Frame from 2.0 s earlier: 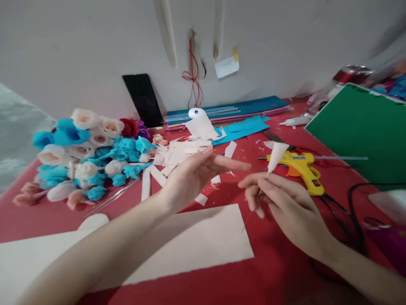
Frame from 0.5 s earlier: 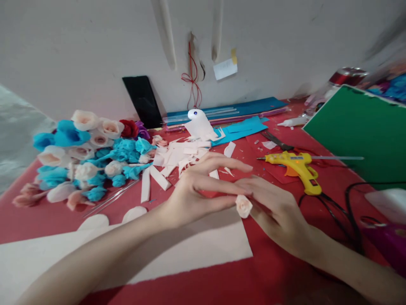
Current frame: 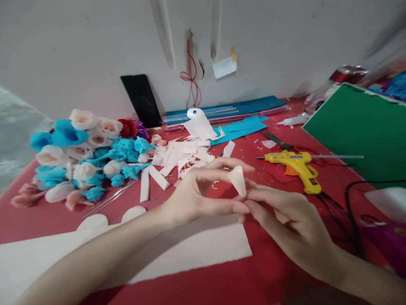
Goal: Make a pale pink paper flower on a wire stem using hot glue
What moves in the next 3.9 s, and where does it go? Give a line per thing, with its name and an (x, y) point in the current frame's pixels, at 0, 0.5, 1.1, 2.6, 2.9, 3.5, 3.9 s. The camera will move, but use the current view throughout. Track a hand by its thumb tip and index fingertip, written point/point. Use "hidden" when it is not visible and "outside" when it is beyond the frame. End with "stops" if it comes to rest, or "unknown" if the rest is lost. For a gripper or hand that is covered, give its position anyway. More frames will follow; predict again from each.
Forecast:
pale pink paper flower bud on wire stem: (239, 181) (239, 175) (207, 205) (207, 208) (232, 199) (249, 205) (243, 204)
pale pink paper petal: (134, 215) hidden hidden (164, 233) (177, 224) hidden (238, 204)
left hand: (248, 212)/(255, 199) (241, 200)/(251, 178) (128, 223)/(144, 215) (170, 210)/(171, 209) (193, 190)/(191, 170) (233, 209)/(265, 196) (235, 212)/(260, 201)
right hand: (245, 203)/(242, 219) (242, 194)/(243, 212) (213, 219)/(208, 226) (214, 222)/(210, 229) (227, 213)/(223, 222) (242, 213)/(226, 214) (236, 214)/(233, 227)

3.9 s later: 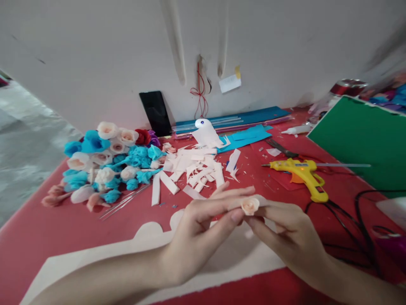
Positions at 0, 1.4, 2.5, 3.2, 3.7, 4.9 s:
pale pink paper flower bud on wire stem: (250, 207) (237, 198) (242, 201) (240, 201) (238, 206) (230, 207)
pale pink paper petal: (246, 202) (257, 197) (265, 201) (263, 204) (264, 204) (255, 205)
left hand: (242, 213)/(265, 202) (247, 210)/(256, 210) (247, 215)/(256, 209) (247, 214)/(255, 213) (250, 222)/(251, 219) (233, 217)/(247, 197)

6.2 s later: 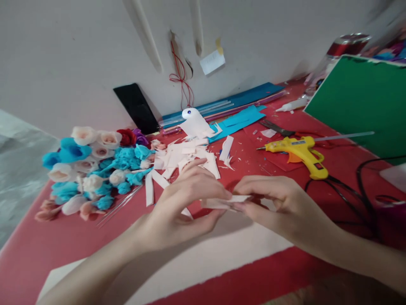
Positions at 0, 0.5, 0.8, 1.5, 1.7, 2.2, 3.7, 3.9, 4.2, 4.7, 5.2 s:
pale pink paper flower bud on wire stem: (217, 204) (216, 206) (216, 207) (218, 205) (218, 206) (226, 212) (220, 228) (222, 224) (206, 209) (208, 215) (212, 216)
pale pink paper petal: (233, 200) (238, 204) (238, 200) (236, 198) (237, 201) (242, 203) (238, 226) (235, 219) (221, 194) (224, 192) (228, 196)
left hand: (218, 208)/(232, 198) (218, 214)/(222, 173) (221, 212)/(227, 186) (220, 208)/(226, 213) (219, 210)/(229, 212) (220, 212)/(231, 202) (241, 232)/(230, 238) unknown
right hand: (235, 202)/(239, 215) (228, 211)/(226, 212) (229, 208)/(228, 212) (227, 207)/(228, 216) (228, 209)/(228, 216) (233, 212)/(243, 224) (235, 234)/(235, 236) (233, 235)/(235, 219) (243, 204)/(250, 190) (241, 202)/(248, 197) (243, 206)/(251, 215)

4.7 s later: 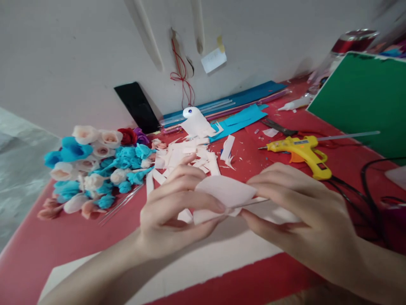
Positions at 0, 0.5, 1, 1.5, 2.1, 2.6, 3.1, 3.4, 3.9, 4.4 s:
pale pink paper flower bud on wire stem: (209, 215) (213, 217) (213, 216) (218, 221) (222, 218) (223, 203) (212, 199) (205, 201) (204, 208) (206, 209)
pale pink paper petal: (225, 192) (230, 196) (230, 196) (231, 208) (231, 205) (232, 196) (221, 181) (214, 183) (214, 186) (216, 186)
yellow hot glue gun: (303, 148) (303, 148) (303, 148) (303, 148) (303, 148) (303, 148) (319, 130) (321, 157) (305, 171) (305, 173)
left hand: (225, 208)/(223, 210) (231, 211)/(228, 212) (227, 208)/(228, 213) (225, 224)/(230, 231) (220, 213)/(229, 221) (220, 205)/(226, 207) (215, 190)/(217, 193) (207, 190)/(208, 198) (209, 194)/(210, 200) (207, 197)/(210, 199)
right hand: (243, 202)/(251, 198) (245, 207)/(253, 215) (245, 207)/(257, 219) (243, 208)/(244, 222) (242, 192)/(250, 209) (314, 160)/(321, 153) (316, 145)/(324, 133) (302, 191)/(309, 174) (288, 198)/(305, 193) (286, 197)/(303, 190)

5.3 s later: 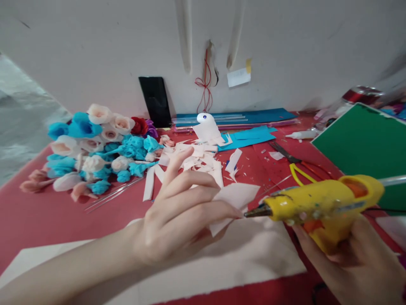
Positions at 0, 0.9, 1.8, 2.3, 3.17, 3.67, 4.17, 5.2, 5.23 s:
yellow hot glue gun: (325, 207) (331, 207) (332, 208) (333, 210) (332, 213) (332, 205) (336, 204) (332, 210) (332, 210)
right hand: (292, 224)/(320, 233) (296, 222)/(328, 238) (300, 223)/(331, 242) (306, 222)/(331, 240) (300, 226)/(332, 244) (300, 222)/(324, 228) (303, 218)/(326, 226) (302, 224)/(324, 228) (303, 224)/(324, 228)

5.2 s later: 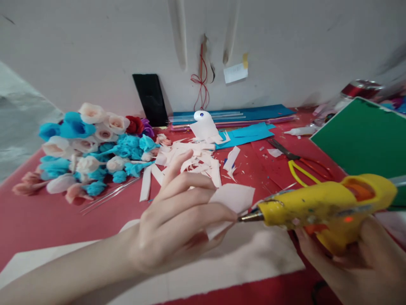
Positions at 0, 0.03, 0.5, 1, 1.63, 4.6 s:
pale pink paper flower bud on wire stem: (219, 225) (219, 225) (219, 220) (219, 196) (223, 214) (229, 254)
pale pink paper petal: (232, 199) (232, 199) (231, 193) (230, 191) (233, 193) (250, 225)
yellow hot glue gun: (331, 208) (330, 208) (339, 206) (304, 173) (293, 178) (305, 183)
left hand: (225, 209)/(230, 216) (226, 209)/(230, 215) (224, 208)/(230, 211) (228, 200)/(225, 192) (224, 206)/(231, 208) (234, 246)/(248, 249)
right hand: (300, 222)/(322, 226) (302, 222)/(323, 226) (306, 219)/(334, 229) (301, 186)/(302, 186) (285, 183)/(300, 185) (287, 253)/(276, 255)

